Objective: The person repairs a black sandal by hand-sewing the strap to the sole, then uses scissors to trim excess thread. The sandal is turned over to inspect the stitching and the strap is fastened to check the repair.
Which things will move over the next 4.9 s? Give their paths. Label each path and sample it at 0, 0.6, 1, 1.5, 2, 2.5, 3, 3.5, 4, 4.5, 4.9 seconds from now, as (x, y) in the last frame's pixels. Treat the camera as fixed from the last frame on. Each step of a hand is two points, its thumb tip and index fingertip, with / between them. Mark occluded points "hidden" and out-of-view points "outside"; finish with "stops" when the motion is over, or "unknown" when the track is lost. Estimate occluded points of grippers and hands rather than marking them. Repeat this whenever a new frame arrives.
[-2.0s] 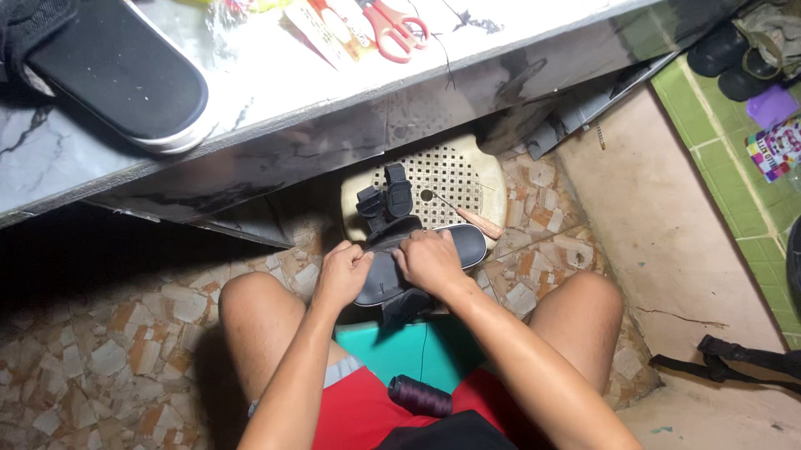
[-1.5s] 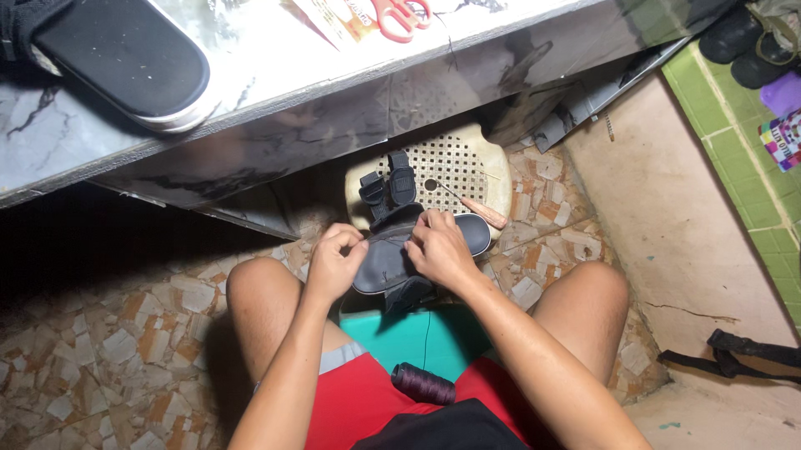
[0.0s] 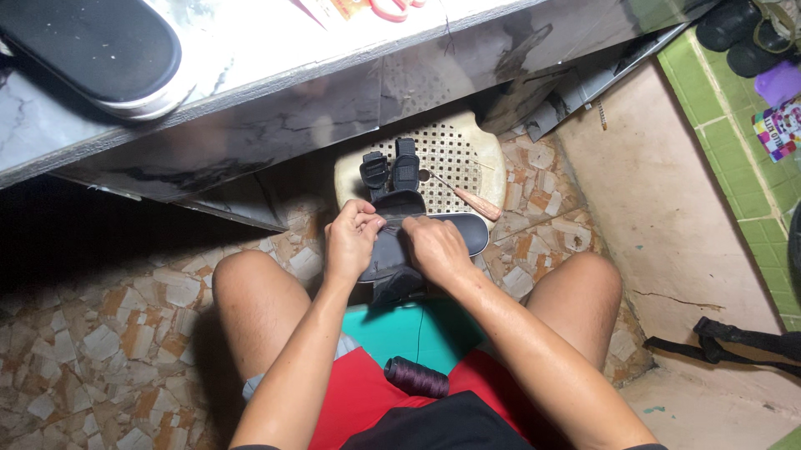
left hand: (380, 220)/(372, 212) (386, 213)/(378, 206) (388, 213)/(380, 206) (386, 213)/(380, 206) (378, 216)/(378, 216) (386, 234)/(387, 232) (382, 232)/(381, 233) (368, 227)/(370, 229) (381, 221)/(385, 221) (391, 240)/(393, 225) (385, 235)/(384, 229)
right hand: (416, 239)/(410, 232) (407, 226)/(406, 223) (394, 227)/(393, 216) (395, 232)/(391, 219) (397, 229)/(401, 230) (392, 227)/(392, 229) (392, 229)/(392, 230) (396, 235)/(398, 233) (386, 229)/(382, 223) (396, 215)/(397, 226) (395, 218)/(400, 225)

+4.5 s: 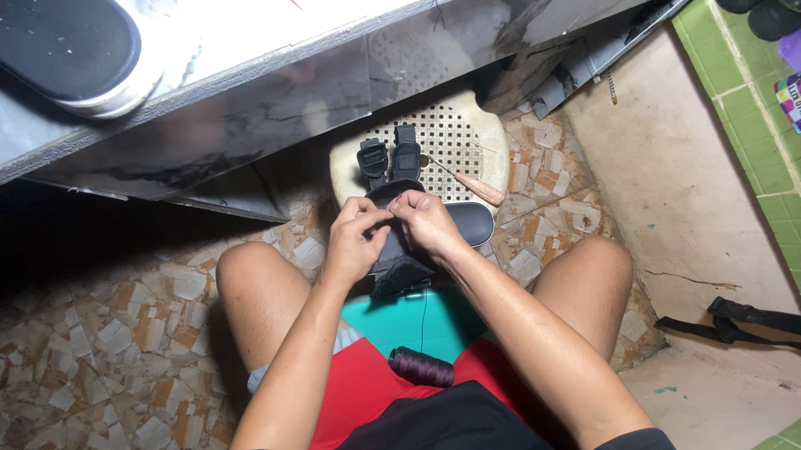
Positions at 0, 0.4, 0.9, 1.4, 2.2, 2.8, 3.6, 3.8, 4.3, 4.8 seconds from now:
left hand: (388, 229)/(390, 213) (383, 224)/(381, 217) (363, 233)/(360, 229) (364, 231)/(361, 226) (356, 220)/(353, 224) (370, 220)/(361, 224) (374, 225)/(355, 238) stops
right hand: (394, 203)/(395, 214) (393, 206)/(399, 213) (405, 203)/(408, 208) (420, 192)/(416, 199) (402, 222)/(407, 221) (394, 223)/(404, 223) (391, 226)/(409, 231) (394, 225)/(409, 233) (398, 226)/(413, 238) (399, 230)/(415, 240)

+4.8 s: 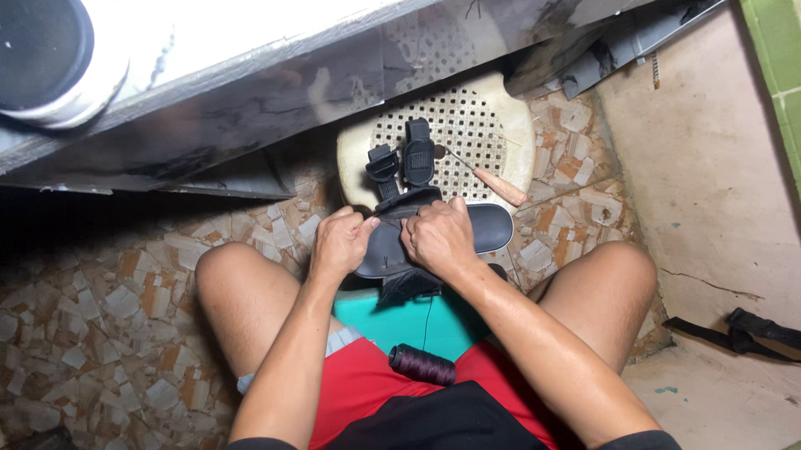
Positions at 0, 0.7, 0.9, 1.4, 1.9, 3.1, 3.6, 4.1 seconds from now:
left hand: (376, 220)/(355, 235) (371, 215)/(358, 213) (360, 217)/(357, 217) (363, 211)/(361, 212) (376, 220)/(367, 209) (377, 217)/(367, 195) (380, 229)/(381, 230) (377, 212)/(380, 222)
right hand: (403, 226)/(419, 238) (406, 214)/(418, 216) (414, 214)/(424, 218) (414, 212)/(426, 229) (415, 247)/(425, 248) (406, 202)/(424, 219) (403, 217)/(401, 192) (395, 225)/(394, 219)

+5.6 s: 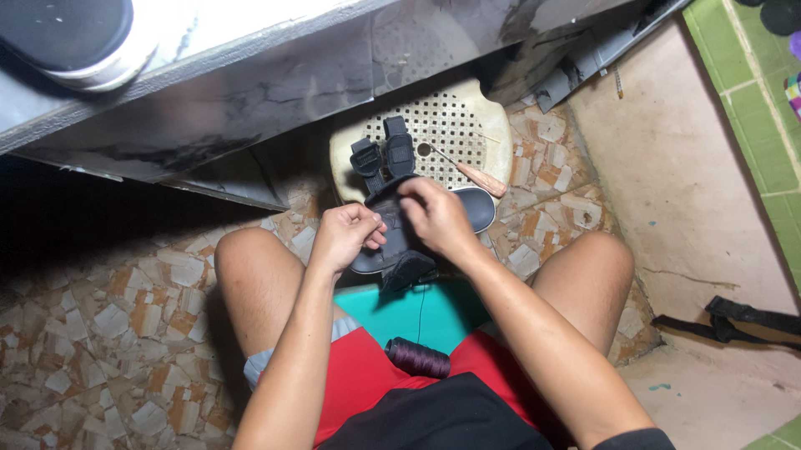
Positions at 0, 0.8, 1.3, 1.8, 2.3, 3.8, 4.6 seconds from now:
left hand: (377, 217)/(379, 223) (347, 204)/(354, 207) (347, 202)/(350, 208) (364, 201)/(364, 206) (368, 212)/(362, 209) (383, 212)/(376, 215) (376, 214)/(367, 223)
right hand: (404, 200)/(403, 188) (429, 207)/(432, 215) (418, 196)/(421, 202) (408, 206)/(417, 206) (409, 210)/(414, 204) (396, 211)/(416, 216) (402, 211)/(420, 226)

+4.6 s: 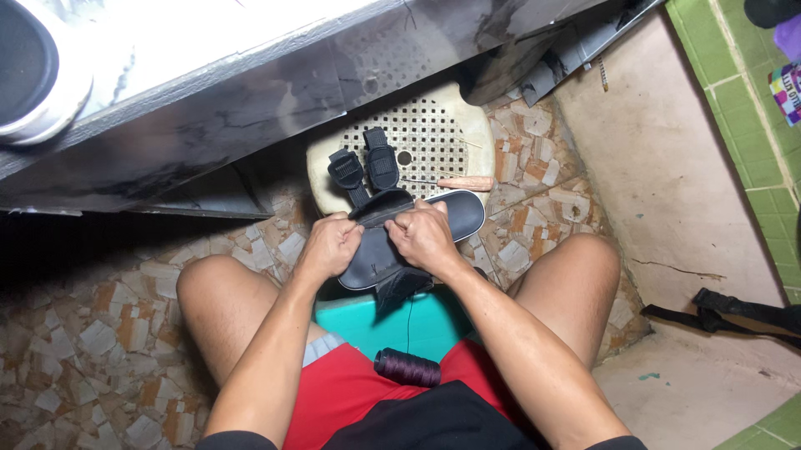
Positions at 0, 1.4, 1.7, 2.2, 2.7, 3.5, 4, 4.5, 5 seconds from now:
red-handled scissors: hidden outside outside outside outside outside outside outside (359, 193)
left hand: (362, 228)/(353, 237) (360, 226)/(348, 237) (360, 225)/(341, 237) (372, 222)/(346, 233) (375, 226)/(368, 222) (380, 129)/(379, 9) (372, 124)/(368, 20) (371, 117)/(350, 19) (384, 201)/(393, 175)
right hand: (387, 225)/(407, 240) (386, 225)/(401, 237) (384, 225)/(401, 234) (412, 203)/(416, 194) (397, 103)/(386, 51) (416, 26)/outside (424, 5)/outside (449, 51)/(448, 38) (394, 251)/(380, 231)

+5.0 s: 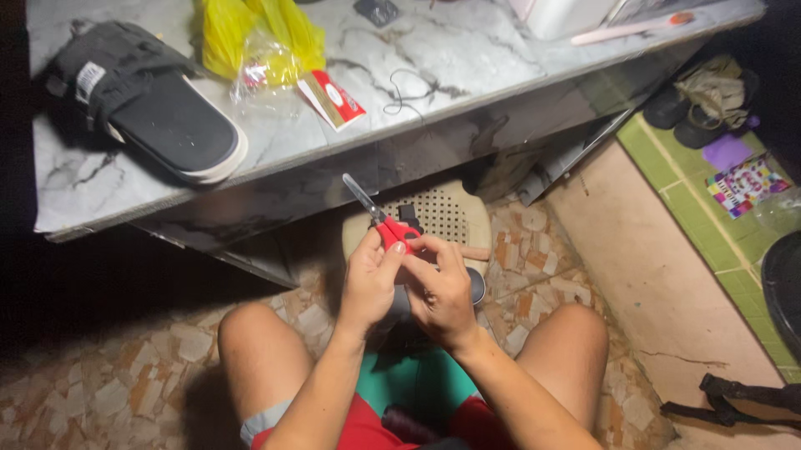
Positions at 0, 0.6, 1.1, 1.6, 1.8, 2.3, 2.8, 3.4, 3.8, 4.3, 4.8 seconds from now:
red-handled scissors: (387, 225) (391, 267) (401, 277) (401, 286) (407, 292) (415, 288) (410, 294) (400, 292) stops
left hand: (402, 240)/(408, 223) (391, 283)/(396, 275) (402, 296)/(402, 274) (375, 296)/(370, 272) (369, 290)/(369, 288) (377, 297)/(374, 297) (377, 275)/(372, 280) stops
right hand: (409, 273)/(400, 252) (392, 293)/(404, 281) (403, 294)/(405, 268) (408, 306)/(408, 283) (416, 314)/(416, 288) (428, 310)/(430, 288) (424, 313)/(428, 291) (411, 314)/(419, 290) stops

